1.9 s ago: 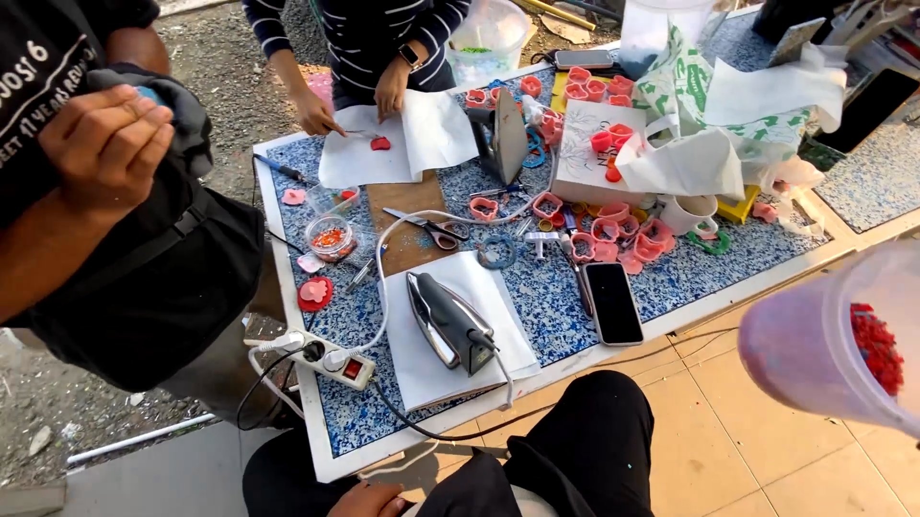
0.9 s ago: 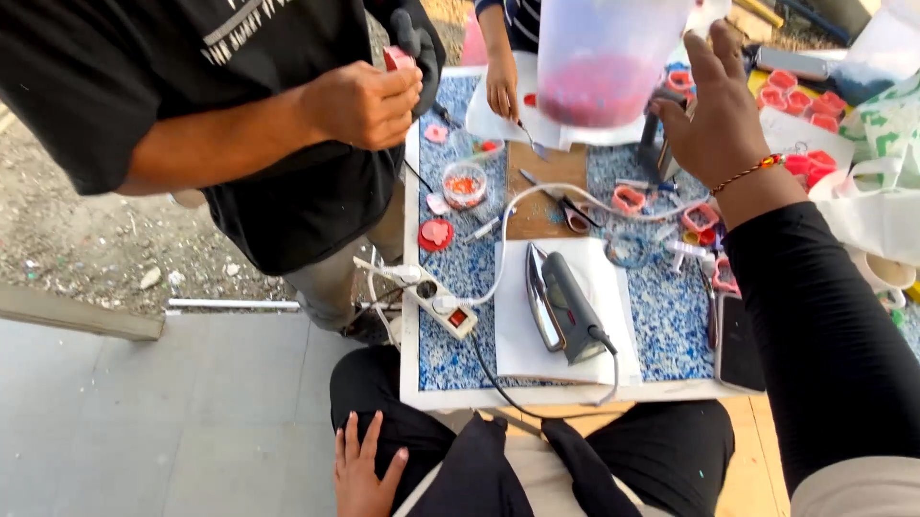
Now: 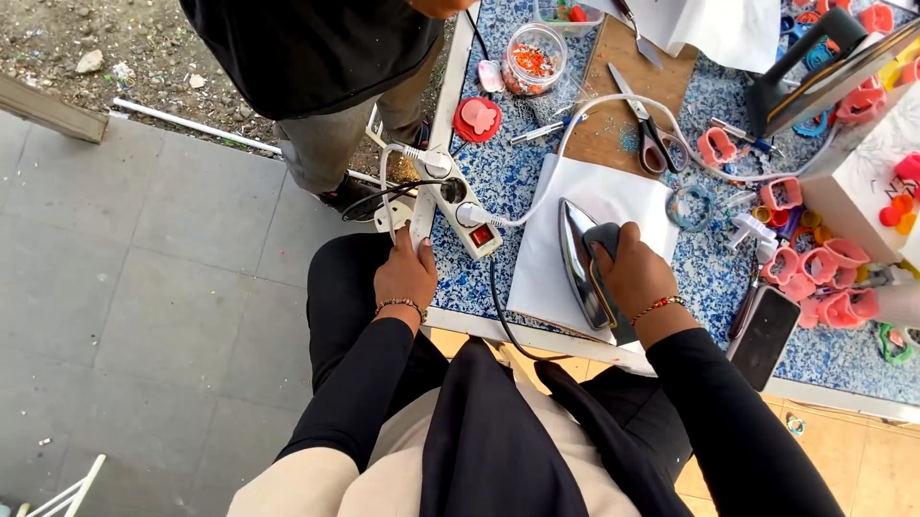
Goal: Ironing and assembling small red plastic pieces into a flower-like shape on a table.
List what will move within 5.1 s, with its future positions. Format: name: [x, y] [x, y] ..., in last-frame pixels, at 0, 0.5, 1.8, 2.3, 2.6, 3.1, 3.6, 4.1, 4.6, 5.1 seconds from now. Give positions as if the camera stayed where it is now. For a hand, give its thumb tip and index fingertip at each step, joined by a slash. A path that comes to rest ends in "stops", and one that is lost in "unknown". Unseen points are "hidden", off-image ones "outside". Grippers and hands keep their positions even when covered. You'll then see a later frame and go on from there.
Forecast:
grey and chrome clothes iron: [597, 270] [585, 264] [601, 245] [615, 253] [606, 249] [597, 248] [623, 300] [648, 280] [625, 272] [572, 250]
right hand: [595, 246]/[624, 243] [585, 243]/[612, 241] [607, 218]/[635, 218] [622, 223]/[650, 226] [618, 219]/[646, 222] [611, 220]/[634, 224] [636, 266]/[659, 274] [655, 253]/[685, 256] [637, 241]/[664, 246] [587, 232]/[605, 237]

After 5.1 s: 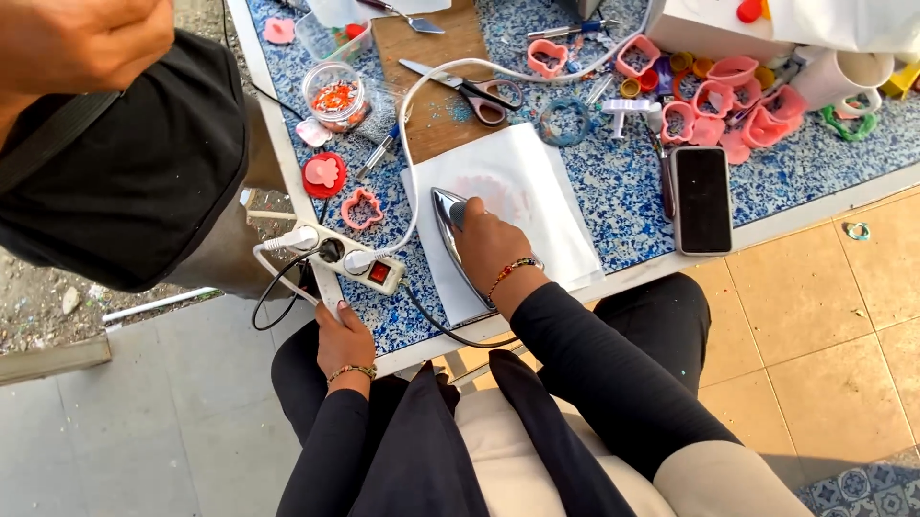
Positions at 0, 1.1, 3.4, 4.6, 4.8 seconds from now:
grey and chrome clothes iron: [467, 241] [537, 201] [509, 184] [505, 243] [508, 256]
left hand: [344, 304]/[322, 302] [364, 329]/[339, 314] [495, 326]/[500, 303] [491, 349]/[496, 319] [489, 339]/[497, 314]
right hand: [457, 225]/[478, 218] [528, 172]/[559, 164] [501, 172]/[534, 153] [493, 226]/[517, 214] [496, 240]/[522, 227]

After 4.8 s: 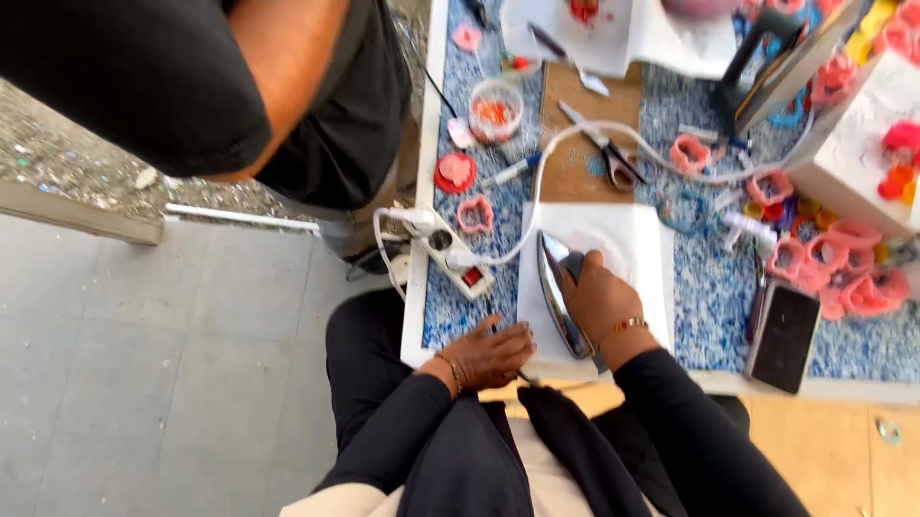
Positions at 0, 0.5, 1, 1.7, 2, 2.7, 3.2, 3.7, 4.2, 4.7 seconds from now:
grey and chrome clothes iron: [569, 294] [582, 308] [582, 307] [586, 304] stops
left hand: [516, 373]/[533, 350] [518, 398]/[534, 366] [518, 389]/[531, 364] [518, 383]/[530, 361] [519, 386]/[531, 362] [519, 395]/[530, 363] stops
right hand: [564, 276]/[591, 274] [578, 278]/[600, 281] [579, 278]/[601, 280] [583, 275]/[607, 278] stops

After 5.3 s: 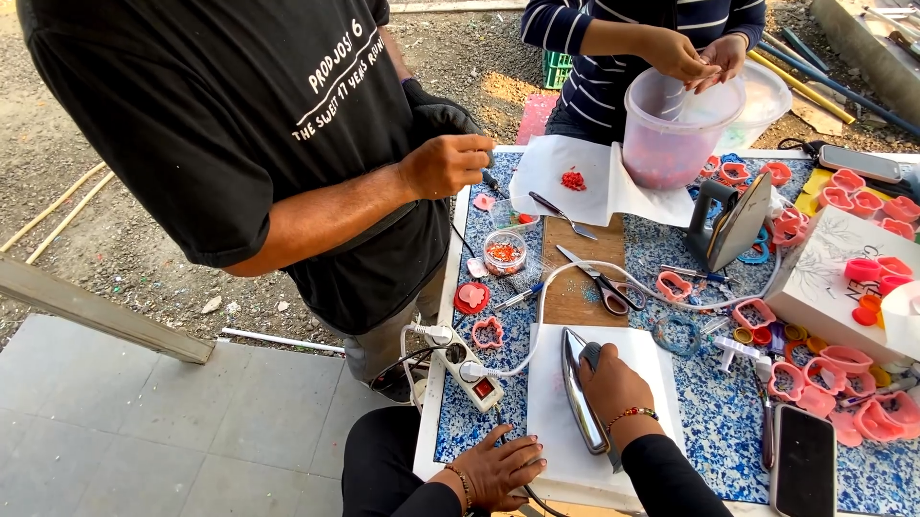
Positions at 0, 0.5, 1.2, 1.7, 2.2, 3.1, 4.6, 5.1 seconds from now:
grey and chrome clothes iron: [591, 392] [589, 393] [600, 388] [618, 384] [633, 381] [614, 376] [591, 407] [609, 405]

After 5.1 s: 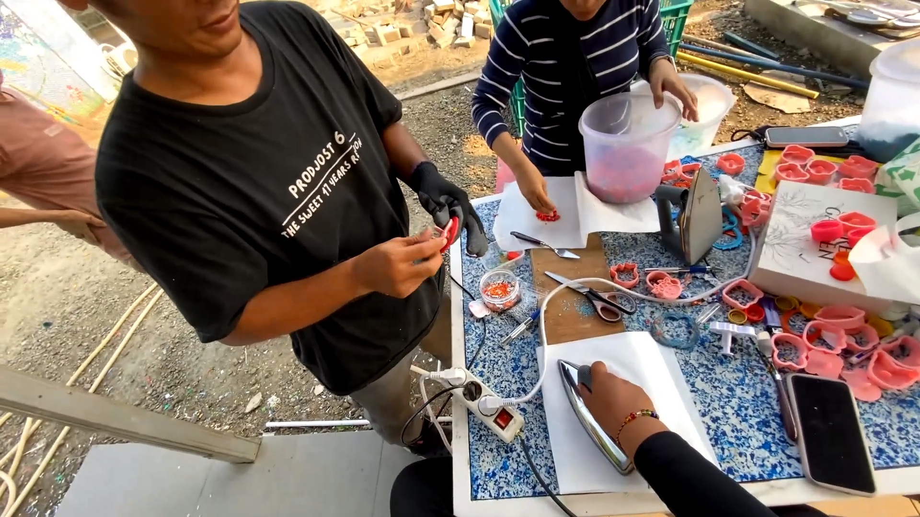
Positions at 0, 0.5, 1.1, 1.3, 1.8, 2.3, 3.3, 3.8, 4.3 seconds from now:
grey and chrome clothes iron: [597, 414] [590, 410] [579, 411] [580, 397] [568, 416] [566, 411] [596, 418] [584, 428] [574, 435]
right hand: [579, 387]/[598, 384] [573, 383]/[594, 380] [569, 389]/[591, 385] [569, 375]/[592, 370] [560, 404]/[584, 395] [557, 395]/[580, 388] [585, 395]/[611, 388] [579, 415]/[603, 405] [567, 423]/[592, 413]

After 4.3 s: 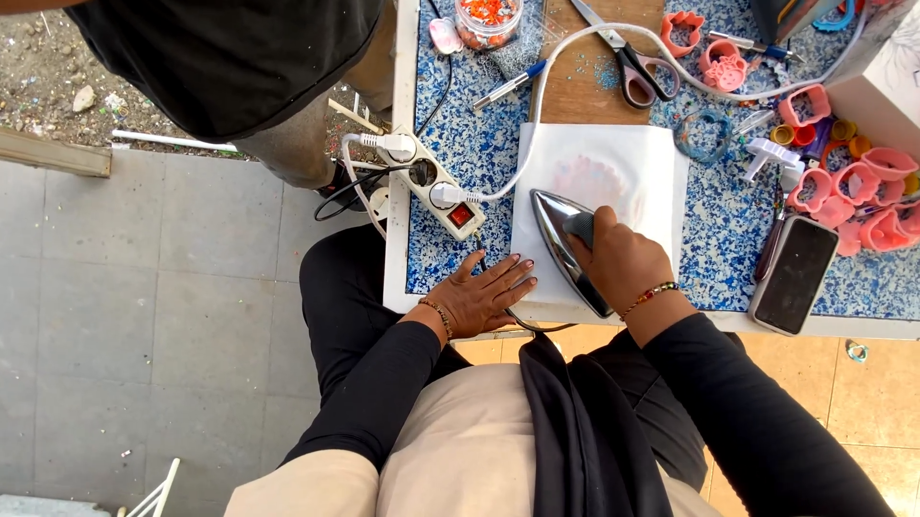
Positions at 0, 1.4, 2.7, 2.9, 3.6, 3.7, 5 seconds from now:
grey and chrome clothes iron: [574, 250] [595, 242] [612, 229] [621, 237] [623, 258] [613, 264] [582, 238]
left hand: [515, 321]/[533, 280] [516, 323]/[533, 281] [513, 327]/[530, 285] [514, 326]/[530, 284] [513, 326]/[529, 283] [512, 327]/[529, 284] [401, 231]/[386, 234]
right hand: [570, 236]/[604, 230] [593, 220]/[629, 218] [615, 207]/[652, 204] [620, 212]/[659, 211] [625, 235]/[661, 233] [614, 243]/[650, 240] [576, 214]/[608, 211]

